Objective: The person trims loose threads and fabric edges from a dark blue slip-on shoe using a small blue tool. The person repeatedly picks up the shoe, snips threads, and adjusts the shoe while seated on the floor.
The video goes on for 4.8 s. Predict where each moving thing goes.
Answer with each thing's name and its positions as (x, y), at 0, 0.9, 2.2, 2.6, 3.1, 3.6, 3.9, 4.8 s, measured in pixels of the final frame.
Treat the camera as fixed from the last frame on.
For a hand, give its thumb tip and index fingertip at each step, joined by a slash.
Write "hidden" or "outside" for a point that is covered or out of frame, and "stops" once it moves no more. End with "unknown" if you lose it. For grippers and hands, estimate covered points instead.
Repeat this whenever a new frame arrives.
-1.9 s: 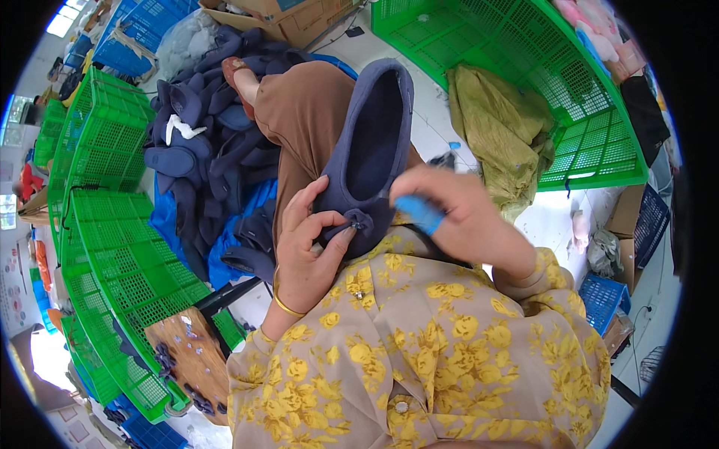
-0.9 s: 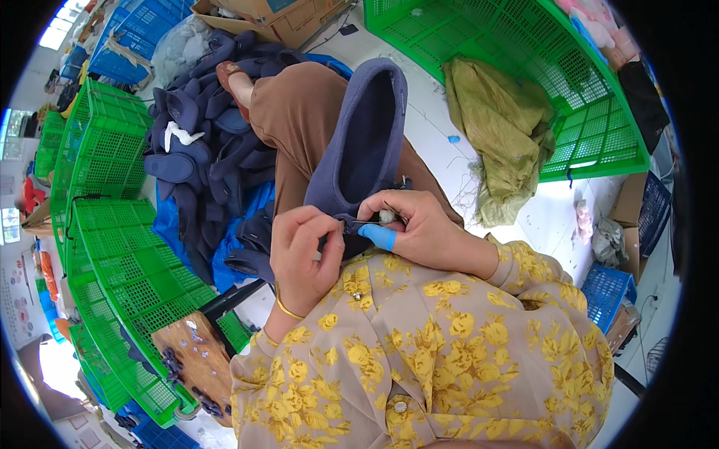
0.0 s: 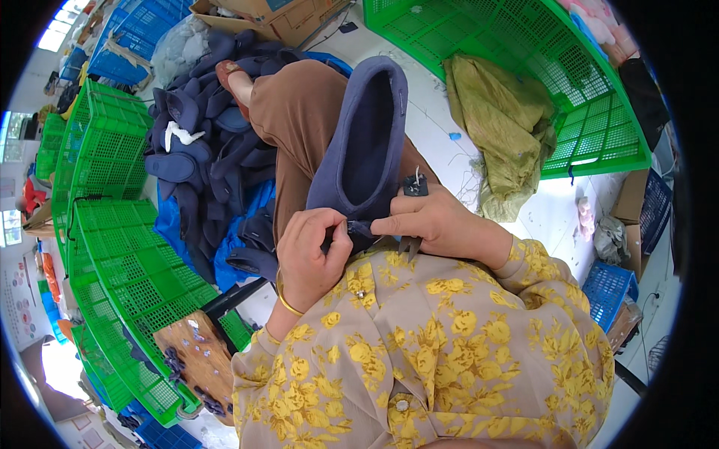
black thread snips: (409, 245) (477, 123) (391, 206) (378, 234) (375, 237) (374, 231) (372, 239) hidden
thin sewing needle with thread: hidden hidden (359, 204) hidden hidden hidden hidden (336, 220)
left hand: (337, 225)/(338, 220) (342, 231)/(332, 221) (332, 233)/(331, 220) (331, 237)/(329, 223) (328, 237)/(326, 223) (327, 239)/(331, 230) (327, 244)/(336, 234) (332, 241)/(339, 228)
right hand: (401, 239)/(379, 230) (449, 132)/(439, 129) (389, 219)/(369, 205) (384, 243)/(361, 228) (384, 247)/(357, 231) (377, 236)/(359, 229) (382, 246)/(365, 230) (362, 230)/(356, 213)

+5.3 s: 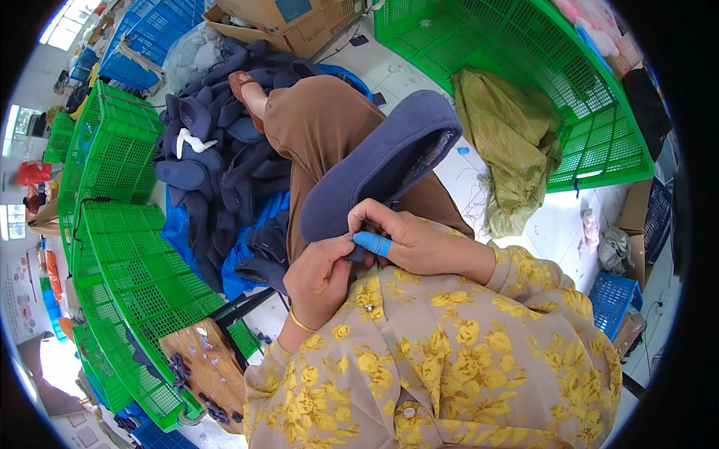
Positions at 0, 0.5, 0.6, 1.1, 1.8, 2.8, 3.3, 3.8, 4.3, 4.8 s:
dark blue slip-on shoe with bow: (379, 168) (378, 161) (380, 163) (382, 160) (359, 144) (340, 225) (347, 226) (345, 230) (350, 226) (356, 219)
black thread snips: hidden (363, 217) (369, 210) (386, 176) (405, 180) (472, 220) (497, 207) (394, 222) (417, 182) (415, 188)
left hand: (344, 253)/(348, 244) (346, 246)/(352, 234) (346, 246)/(355, 235) (347, 245)/(358, 234) (325, 208)/(326, 200) (338, 179)/(334, 189) (351, 187)/(346, 189) (358, 171)/(353, 184) (351, 161)/(352, 175) (347, 205)/(342, 207)
right hand: (363, 241)/(355, 233) (364, 220)/(352, 212) (361, 217)/(351, 209) (360, 188)/(360, 189) (374, 200)/(363, 198) (449, 230)/(443, 228) (466, 215)/(467, 202) (381, 220)/(377, 194) (387, 186)/(379, 184) (387, 191)/(383, 191)

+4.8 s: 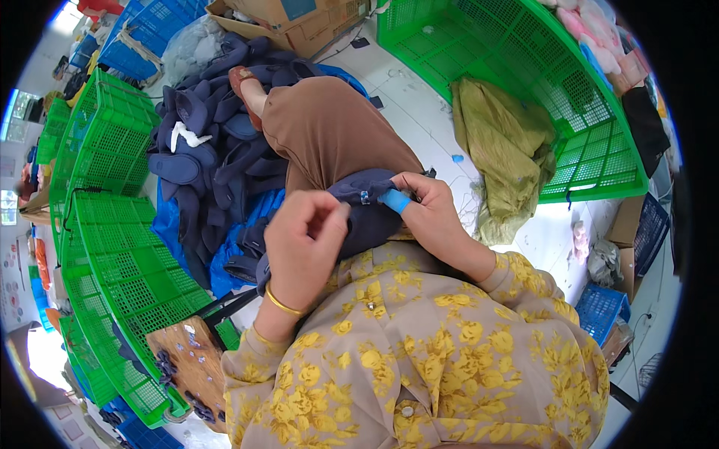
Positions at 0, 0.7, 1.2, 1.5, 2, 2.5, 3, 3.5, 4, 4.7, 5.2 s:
dark blue slip-on shoe with bow: (351, 222) (341, 215) (345, 226) (339, 229) (340, 232) (341, 233) (345, 238) (350, 237) (348, 236) (345, 227) (329, 239)
black thread snips: (411, 194) (409, 199) (417, 220) (505, 229) (404, 245) (429, 216) (429, 195) (444, 225) (437, 235) (373, 239) (379, 219)
left hand: (343, 208)/(338, 210) (355, 227)/(349, 225) (346, 194)/(331, 206) (347, 192)/(345, 196) (357, 190)/(359, 193) (348, 182)/(354, 188) (352, 207)/(353, 202) (336, 244)/(327, 234) (339, 229)/(331, 218) (337, 201)/(334, 194) (321, 228)/(318, 202)
right hand: (383, 196)/(379, 196) (384, 199)/(381, 199) (404, 227)/(401, 211) (488, 236)/(488, 238) (394, 250)/(391, 232) (386, 219)/(399, 226) (393, 208)/(407, 223) (400, 235)/(416, 248) (395, 248)/(410, 254) (382, 237)/(377, 218) (379, 225)/(378, 203)

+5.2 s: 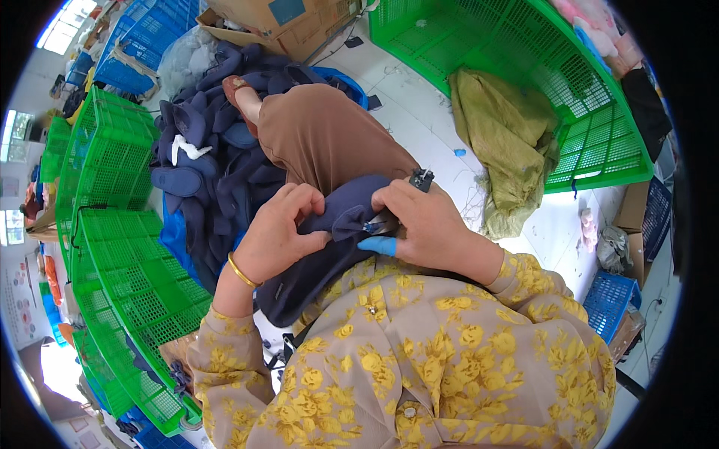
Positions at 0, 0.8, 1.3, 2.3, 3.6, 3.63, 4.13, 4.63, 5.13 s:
dark blue slip-on shoe with bow: (330, 247) (346, 255) stops
black thread snips: (380, 224) (413, 196) (418, 193) (403, 193) (411, 227) (407, 231) (404, 288) (396, 193) (397, 193)
left hand: (322, 236)/(318, 211) (362, 230)/(359, 208) (366, 218)/(366, 210) (359, 220)/(357, 211) (359, 235)/(355, 233) (358, 236)/(355, 235) (358, 241)/(356, 238) (356, 211)/(356, 212) (364, 222)/(361, 221)
right hand: (380, 230)/(378, 209) (387, 201)/(384, 194) (388, 199)/(384, 192) (376, 203)/(376, 196) (383, 235)/(376, 224) (383, 243)/(376, 233) (394, 261)/(383, 261) (376, 200)/(372, 194) (374, 201)/(368, 193)

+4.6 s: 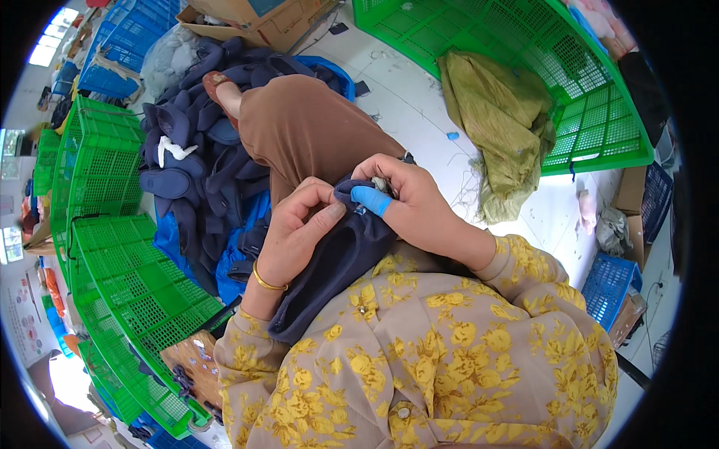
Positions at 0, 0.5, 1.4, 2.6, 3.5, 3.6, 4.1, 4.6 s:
black thread snips: (384, 186) (385, 186) (446, 181) (367, 208) (467, 228) (476, 236) (502, 225) (450, 254)
left hand: (341, 208)/(342, 208) (351, 219)/(347, 218) (353, 226)/(339, 215) (340, 194)/(340, 200) (336, 187)/(335, 186) (339, 189)/(338, 188) (337, 188)/(340, 183) (365, 190)/(365, 191)
right hand: (362, 195)/(358, 188) (361, 196)/(354, 187) (426, 185)/(425, 174) (369, 220)/(376, 204) (468, 228)/(467, 222) (476, 238)/(479, 238) (490, 224)/(495, 222) (404, 252)/(428, 256)

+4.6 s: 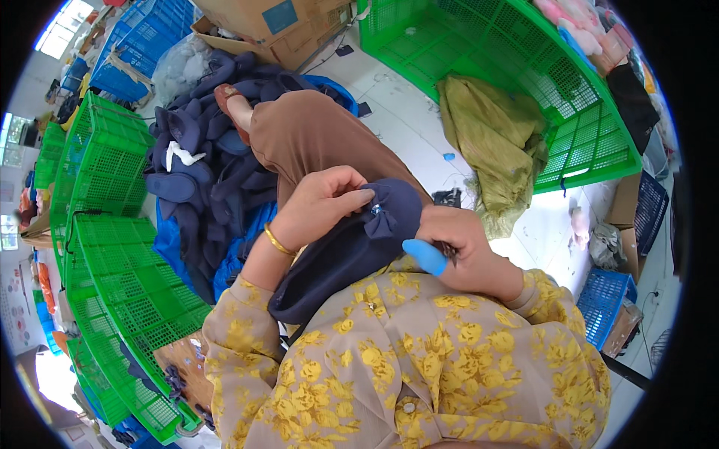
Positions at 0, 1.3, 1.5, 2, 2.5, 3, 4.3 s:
dark blue slip-on shoe with bow: (344, 249) (345, 234) (349, 234) (346, 238) (346, 241) stops
black thread snips: (445, 249) (452, 206) (462, 189) (393, 218) (385, 209) (392, 217) (380, 214)
thin sewing needle with thread: hidden (444, 196) (457, 171) (356, 206) (358, 211) (359, 210) hidden
left hand: (369, 196)/(369, 197) (316, 220)/(325, 205) (341, 209)/(330, 195) (328, 194)/(332, 192) (331, 197)/(332, 195) (334, 197)/(338, 193) (335, 194)/(343, 195)
right hand: (404, 247)/(425, 251) (432, 203)/(438, 201) (450, 192)/(451, 179) (376, 221)/(362, 214) (374, 222)/(370, 226) (378, 222)/(368, 217) (382, 224)/(363, 209)

